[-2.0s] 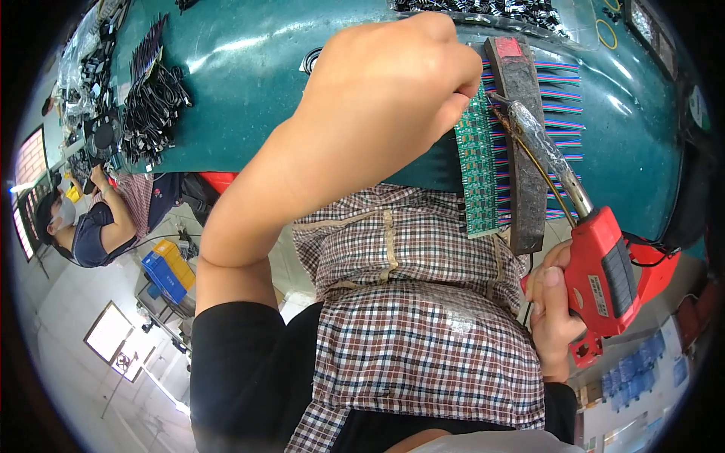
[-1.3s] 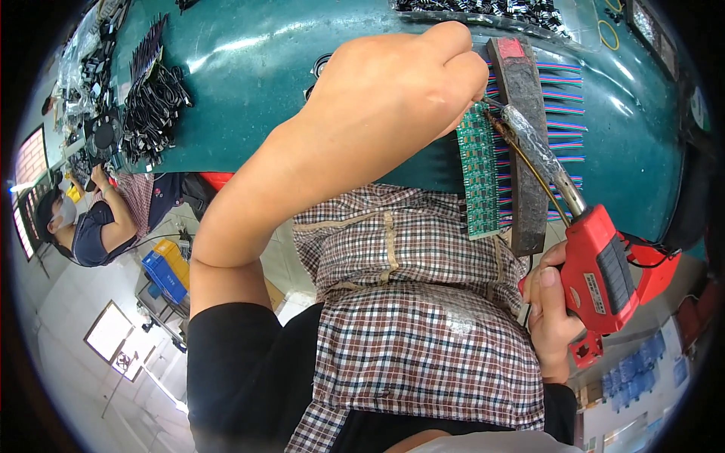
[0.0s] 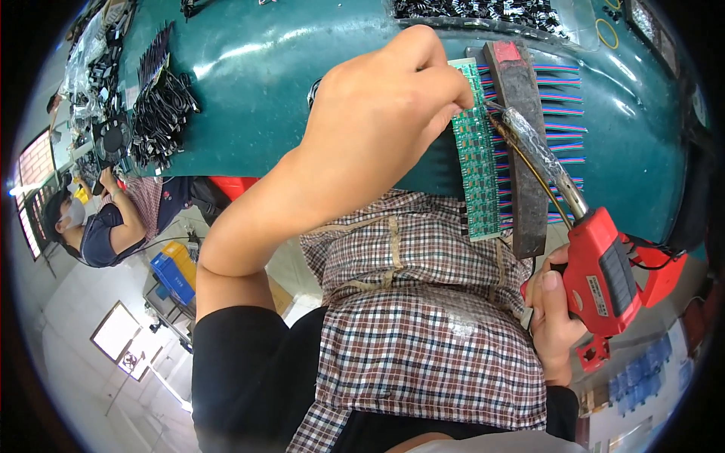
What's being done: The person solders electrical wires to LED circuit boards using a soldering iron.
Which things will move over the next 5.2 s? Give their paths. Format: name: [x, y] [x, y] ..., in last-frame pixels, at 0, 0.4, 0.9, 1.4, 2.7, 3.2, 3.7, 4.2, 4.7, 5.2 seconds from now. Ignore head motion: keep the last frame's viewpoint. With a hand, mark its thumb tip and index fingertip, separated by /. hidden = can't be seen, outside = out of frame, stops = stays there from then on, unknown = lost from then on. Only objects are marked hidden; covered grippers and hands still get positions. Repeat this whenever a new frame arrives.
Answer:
red soldering gun: [596, 255] [598, 258] [593, 256] [590, 254] [693, 275] hidden hidden [710, 214] [686, 154] [686, 155]
bunch of black USB cables: hidden hidden hidden hidden [79, 59] [79, 59] [79, 59] outside [239, 18] [280, 45]
coiled black USB cable: [314, 91] hidden hidden hidden [350, 97] stops
left hand: [446, 108]/[445, 103] [453, 99]/[443, 96] [456, 96]/[443, 92] [456, 94]/[441, 91] [513, 217]/[523, 209] [561, 319]/[590, 290] outside outside [289, 64]/[302, 11] [277, 88]/[268, 69]
right hand: [542, 272]/[550, 256] [542, 274]/[550, 256] [536, 275]/[543, 265] [534, 273]/[543, 263] [659, 265]/[661, 228] unknown

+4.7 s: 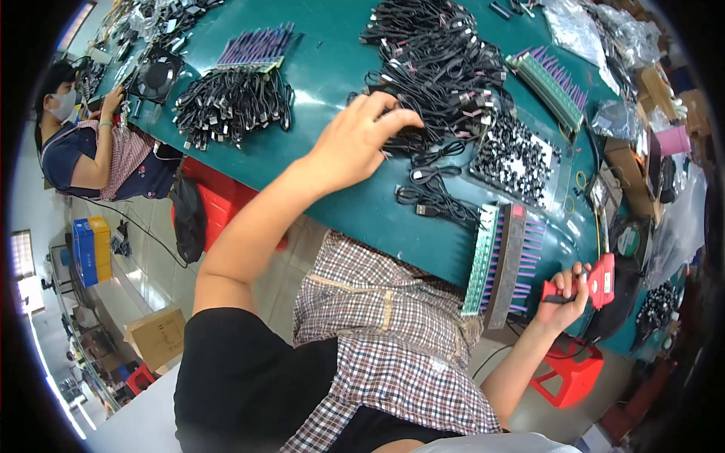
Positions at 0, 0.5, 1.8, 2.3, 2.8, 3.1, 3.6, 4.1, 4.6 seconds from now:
red soldering gun: [602, 275] [602, 276] [565, 329] [533, 343] [527, 338] [530, 338] [534, 343] [530, 342] [527, 341]
bunch of black USB cables: [417, 113] [419, 147] stops
coiled black USB cable: hidden [354, 134] [452, 237] [458, 232] [462, 231] [463, 231] [464, 232] hidden hidden
left hand: [372, 147]/[414, 122] [357, 159]/[370, 144] [470, 235]/[479, 230] [471, 230]/[477, 227] [472, 230]/[475, 228] [473, 229]/[475, 228] [472, 230]/[475, 228] [473, 233]/[474, 230] [478, 231]/[476, 231]
right hand: [583, 280]/[587, 265] [585, 281]/[588, 267] [528, 341]/[538, 318] [489, 354]/[500, 335] [487, 347]/[492, 343] [490, 346]/[494, 343] [495, 350]/[498, 348] [491, 352]/[495, 344] [489, 351]/[491, 350]

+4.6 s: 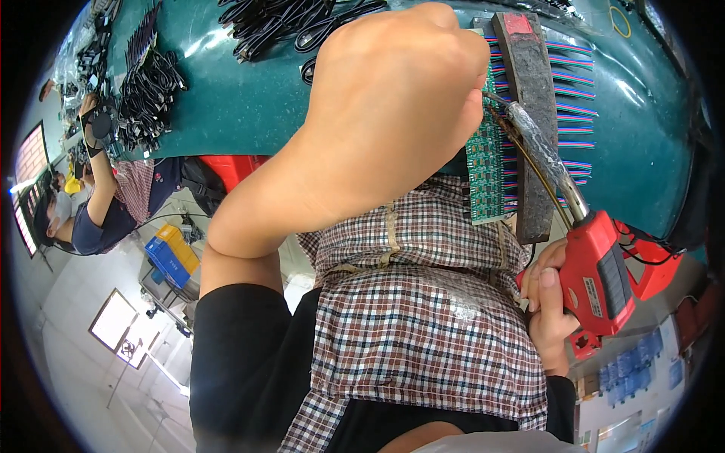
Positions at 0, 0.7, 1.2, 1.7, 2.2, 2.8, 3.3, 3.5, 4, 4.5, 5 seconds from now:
red soldering gun: [595, 258] [594, 261] [590, 260] [602, 274] [615, 273] [614, 275] [614, 279] [599, 276] [588, 264] stops
coiled black USB cable: hidden hidden hidden hidden hidden outside [376, 51] [423, 110] [426, 95] [435, 92] [442, 88]
left hand: [462, 82]/[452, 83] [457, 77]/[441, 84] [452, 80]/[440, 82] [445, 82]/[445, 77] [461, 108]/[447, 96] outside [424, 58]/[428, 47] [443, 100]/[446, 95] [451, 92]/[446, 86] [451, 87]/[446, 82] [446, 88]/[437, 87]
right hand: [538, 270]/[543, 266] [538, 271]/[542, 263] [532, 272]/[537, 269] [543, 280]/[547, 278] [564, 272]/[569, 266] [564, 272]/[569, 267] [562, 279]/[563, 274] [543, 281]/[547, 273] [531, 272]/[538, 257] [527, 272]/[537, 264] [532, 270]/[540, 270]

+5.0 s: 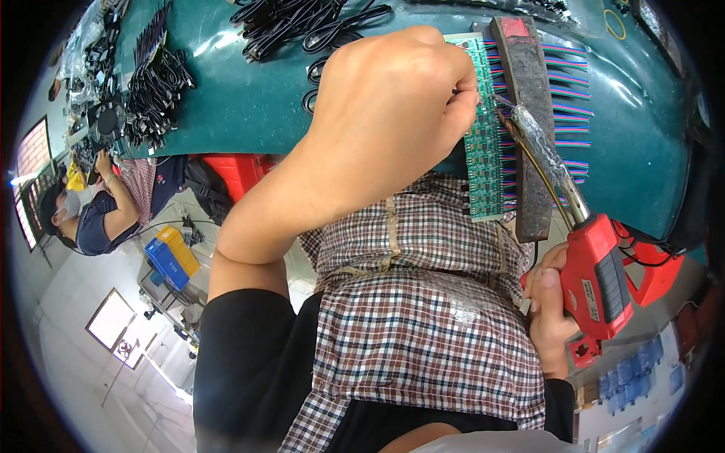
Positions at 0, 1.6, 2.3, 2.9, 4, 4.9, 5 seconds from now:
red soldering gun: [595, 262] [589, 265] [605, 273] [605, 275] [587, 273] [593, 279] [593, 278]
coiled black USB cable: [455, 93] [455, 104] [403, 105] [361, 108] hidden hidden hidden
coiled black USB cable: hidden hidden hidden outside [442, 115] [455, 112] [457, 113]
left hand: [459, 93]/[450, 92] [459, 100]/[453, 97] [464, 108]/[457, 99] outside [460, 112]/[465, 106] [456, 114]/[451, 113] [456, 114]/[451, 113]
right hand: [538, 269]/[545, 269] [534, 276]/[539, 276] [552, 279]/[555, 271] [556, 277]/[558, 272] [536, 279]/[542, 265] stops

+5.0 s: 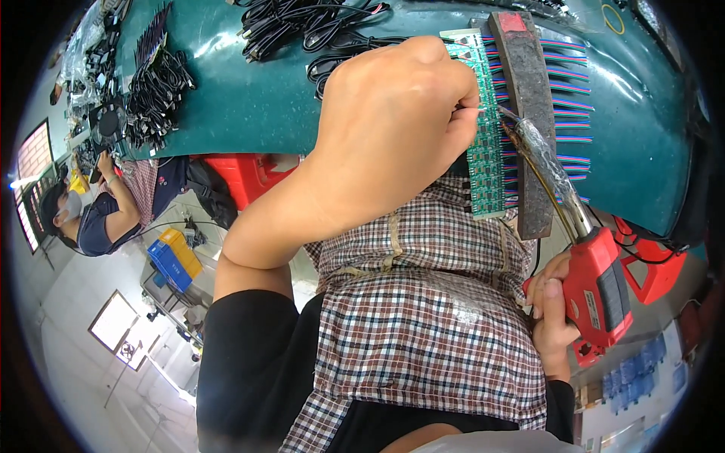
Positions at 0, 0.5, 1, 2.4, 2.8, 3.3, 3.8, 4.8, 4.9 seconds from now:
red soldering gun: [597, 275] [600, 273] [591, 266] [591, 277] [595, 282] [589, 278] [593, 281] [612, 295] [610, 293]
left hand: [457, 110]/[452, 109] [460, 110]/[451, 108] [463, 110]/[450, 108] [463, 118]/[454, 109] [460, 115]/[456, 108] [459, 113]/[454, 108] [460, 115]/[453, 108] [462, 127]/[467, 103] [462, 126]/[460, 109]
right hand: [542, 281]/[546, 278] [544, 278]/[548, 278] [540, 275]/[546, 268] [541, 285]/[547, 281] [542, 288]/[549, 288] [541, 286]/[545, 286] [543, 289]/[548, 277] [560, 291]/[570, 275] [558, 290]/[569, 275]

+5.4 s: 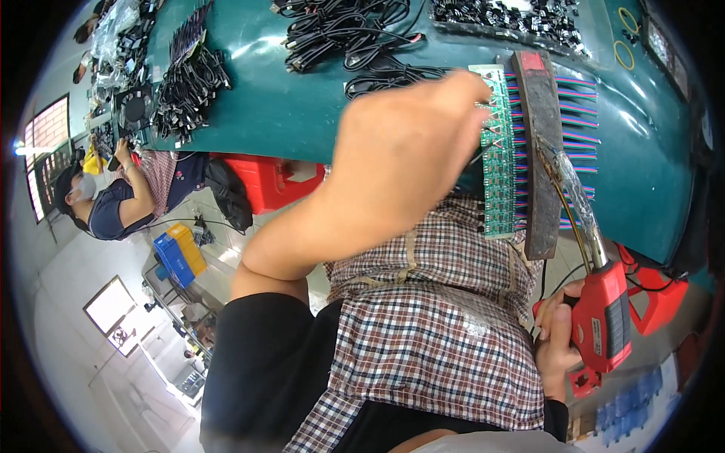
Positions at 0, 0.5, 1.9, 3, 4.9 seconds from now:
red soldering gun: [603, 306] [606, 308] [656, 253] [600, 259] [586, 293]
coiled black USB cable: [473, 156] [416, 174] [416, 174] [416, 174] hidden
coiled black USB cable: hidden hidden [478, 204] [477, 229] hidden
left hand: [469, 111]/[468, 96] outside [502, 212]/[504, 207] [499, 239]/[500, 230] unknown
right hand: [556, 306]/[567, 289] [559, 305]/[570, 287] [560, 240]/[614, 205] [520, 252]/[531, 246] [540, 293]/[546, 289]

